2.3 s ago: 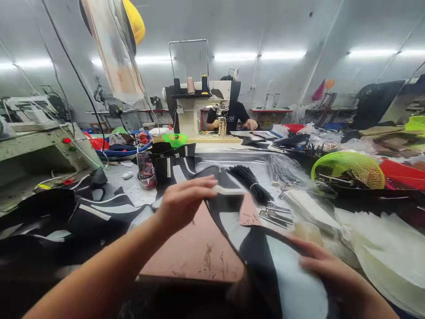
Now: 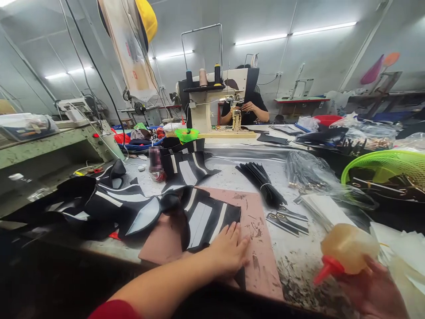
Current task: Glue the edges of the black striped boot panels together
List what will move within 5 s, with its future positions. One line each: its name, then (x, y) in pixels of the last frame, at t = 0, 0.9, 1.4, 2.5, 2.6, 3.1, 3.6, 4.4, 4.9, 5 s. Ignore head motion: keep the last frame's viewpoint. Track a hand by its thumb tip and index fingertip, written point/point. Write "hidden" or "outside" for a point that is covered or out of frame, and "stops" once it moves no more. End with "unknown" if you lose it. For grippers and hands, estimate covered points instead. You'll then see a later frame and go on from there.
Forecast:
glue squeeze bottle with red nozzle: hidden (279, 204) (270, 200) (269, 204) (270, 206) (268, 216) (270, 205) (272, 235) (280, 239) (281, 240)
left hand: (251, 260)/(248, 236) (234, 257)/(239, 240) (237, 255)/(239, 238) (235, 248)/(236, 237) (234, 246)/(236, 237) (233, 248)/(234, 239) (233, 249)/(234, 239) (236, 255)/(235, 240) stops

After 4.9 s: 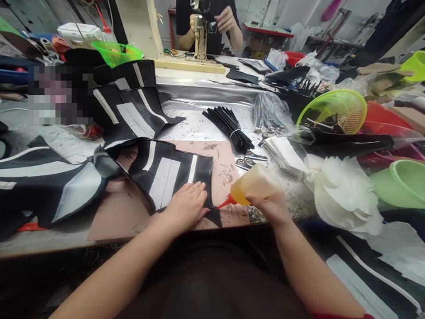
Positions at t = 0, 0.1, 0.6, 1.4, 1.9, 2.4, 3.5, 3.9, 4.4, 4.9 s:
glue squeeze bottle with red nozzle: (251, 186) (252, 186) (253, 188) (326, 209) (312, 201) (268, 154) (237, 143) (241, 154) (245, 168) (247, 180)
black striped boot panel: (169, 177) (169, 177) (169, 178) (210, 205) (167, 173) (165, 181) stops
left hand: (206, 207)/(204, 195) (206, 207)/(205, 195) (206, 206)/(206, 196) (166, 204)/(183, 207) (210, 186)/(209, 164) (202, 208)/(205, 165) stops
right hand: (244, 194)/(250, 184) (244, 194)/(249, 184) (246, 194)/(251, 187) (347, 208)/(307, 191) (329, 200)/(300, 187) (266, 157)/(265, 150) (233, 147)/(239, 139) (237, 159)/(242, 153) (241, 172)/(243, 167) (244, 186)/(249, 174)

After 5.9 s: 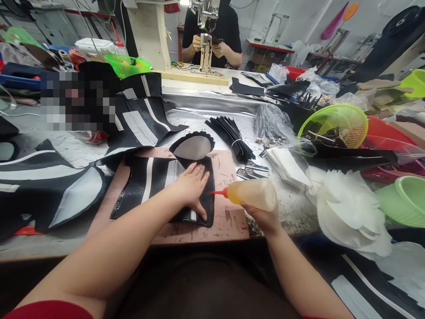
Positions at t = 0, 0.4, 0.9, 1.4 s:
glue squeeze bottle with red nozzle: (250, 193) (269, 169) (268, 197) (298, 197)
black striped boot panel: (165, 185) (167, 185) (170, 189) (239, 132)
left hand: (204, 219)/(208, 173) (209, 193)/(206, 176) (189, 156)/(190, 159) (210, 124)/(192, 130)
right hand: (240, 202)/(254, 186) (270, 169)/(265, 166) (269, 183)/(270, 184) (260, 254)/(247, 236)

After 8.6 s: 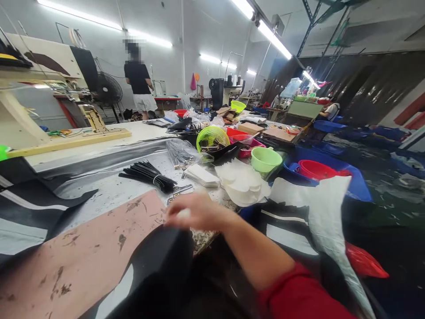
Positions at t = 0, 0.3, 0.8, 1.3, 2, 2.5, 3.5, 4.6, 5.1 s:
black striped boot panel: (244, 234) (212, 250) (148, 283) outside outside outside hidden (110, 268) (95, 266)
white toe reinforcement piece: hidden (241, 176) (231, 178) (202, 205) (131, 271) (125, 268) hidden outside outside
right hand: (175, 221)/(178, 218) (229, 177)/(226, 178) (231, 164)/(228, 163) unknown

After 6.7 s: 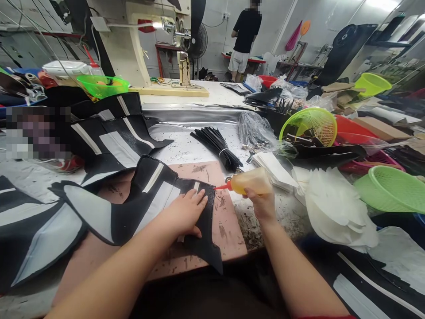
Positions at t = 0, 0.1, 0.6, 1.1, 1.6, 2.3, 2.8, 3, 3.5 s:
glue squeeze bottle with red nozzle: (249, 183) (249, 183) (249, 190) (250, 188) (250, 210) (254, 222) (258, 230) (264, 234) (265, 236)
white toe reinforcement piece: (90, 210) (90, 210) (92, 209) (93, 208) (94, 207) (96, 209) (95, 205) (94, 206) (104, 212)
right hand: (244, 187)/(253, 176) (245, 186)/(254, 176) (245, 194)/(251, 184) (245, 194)/(255, 182) (248, 217)/(251, 208) (251, 235)/(253, 212) (254, 246)/(257, 213) (259, 251)/(263, 217) (276, 234)/(264, 229)

